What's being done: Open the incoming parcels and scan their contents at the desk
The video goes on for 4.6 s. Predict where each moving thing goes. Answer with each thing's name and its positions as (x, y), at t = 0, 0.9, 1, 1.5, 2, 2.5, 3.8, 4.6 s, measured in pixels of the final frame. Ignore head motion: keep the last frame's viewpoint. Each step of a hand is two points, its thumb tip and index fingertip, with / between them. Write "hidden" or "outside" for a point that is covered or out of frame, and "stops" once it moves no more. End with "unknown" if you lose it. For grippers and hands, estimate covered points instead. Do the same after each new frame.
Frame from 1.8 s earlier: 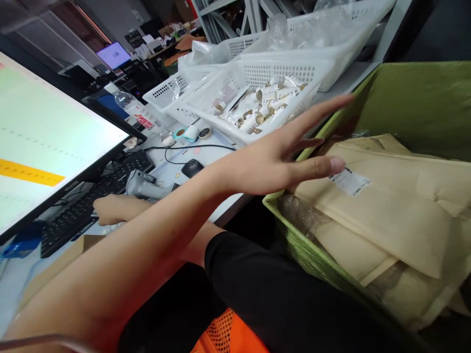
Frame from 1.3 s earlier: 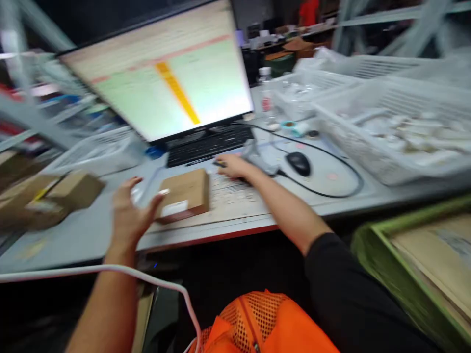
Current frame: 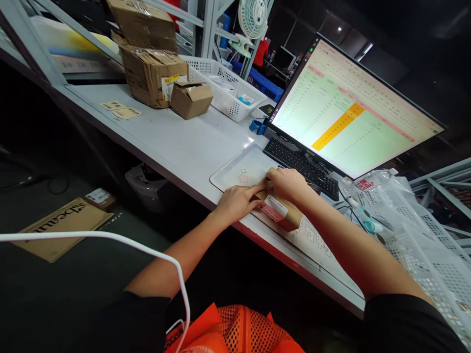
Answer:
flat brown cardboard box: (282, 209) (283, 199) (286, 202) (278, 200) (284, 201) (282, 207) (279, 204) (299, 211)
black and yellow utility knife: hidden (311, 208) (328, 234) stops
left hand: (262, 201)/(264, 188) (265, 202)/(262, 192) (275, 204)/(270, 195) (284, 221)/(284, 202) (287, 228)/(288, 208) (294, 206)/(284, 201) (278, 191)/(283, 188) (305, 224)/(300, 221)
right hand: (276, 182)/(273, 182) (313, 209)/(308, 199) (307, 195)/(303, 186) (277, 191)/(281, 183) (299, 171)/(292, 171) (302, 169)/(298, 171) (277, 205)/(272, 207) (330, 206)/(321, 193)

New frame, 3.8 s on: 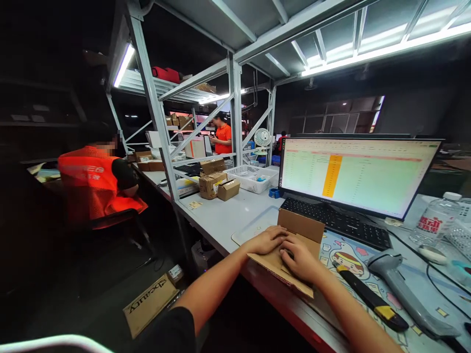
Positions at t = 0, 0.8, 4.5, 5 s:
flat brown cardboard box: (288, 253) (305, 256) hidden hidden
left hand: (284, 239)/(291, 237) (308, 268)/(309, 268) unknown
right hand: (281, 251)/(279, 254) (336, 246)/(328, 235) unknown

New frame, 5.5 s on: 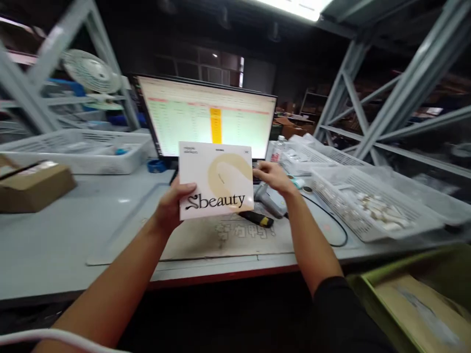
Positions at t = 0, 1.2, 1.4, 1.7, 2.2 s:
white and cream beauty product box: (216, 179) (208, 210) stops
grey barcode scanner: (268, 200) (258, 193) (245, 189) (221, 213) (258, 189)
left hand: (198, 184)/(202, 160) (192, 200)/(187, 190) (190, 197)/(187, 187) (195, 199)/(189, 199) (193, 195)/(187, 195)
right hand: (249, 171)/(255, 176) (264, 202)/(264, 198) (252, 203)/(255, 204) (234, 225)/(232, 223) (261, 195)/(263, 196)

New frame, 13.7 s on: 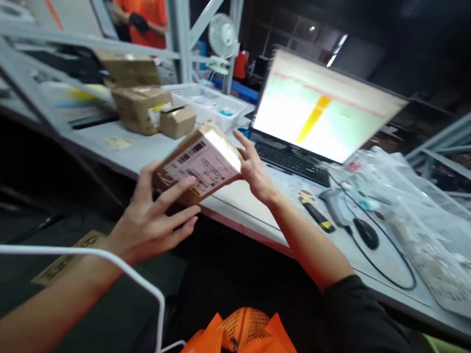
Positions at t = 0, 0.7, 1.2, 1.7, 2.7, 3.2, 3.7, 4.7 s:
black and yellow utility knife: (316, 214) (316, 214) (316, 214) (316, 214) (316, 214) (316, 214) (308, 203) (323, 207)
grey barcode scanner: (335, 207) (339, 198) (337, 186) (309, 204) (329, 192) stops
small taped cardboard parcel with shipping label: (199, 167) (288, 173) (281, 176) (281, 179) (279, 180) (280, 180) (283, 183) (283, 188)
left hand: (192, 217)/(197, 212) (287, 181)/(270, 157) (279, 182)/(266, 161) (280, 182)/(265, 161) (281, 185)/(263, 160) (281, 185)/(264, 161) (282, 190)/(273, 169) (282, 198)/(273, 173)
right hand: (238, 161)/(230, 130) (333, 194)/(339, 195) (335, 200)/(332, 198) (312, 214)/(309, 203) (320, 176)/(316, 173) (311, 176)/(312, 173) (308, 210)/(310, 205) (317, 198)/(314, 205)

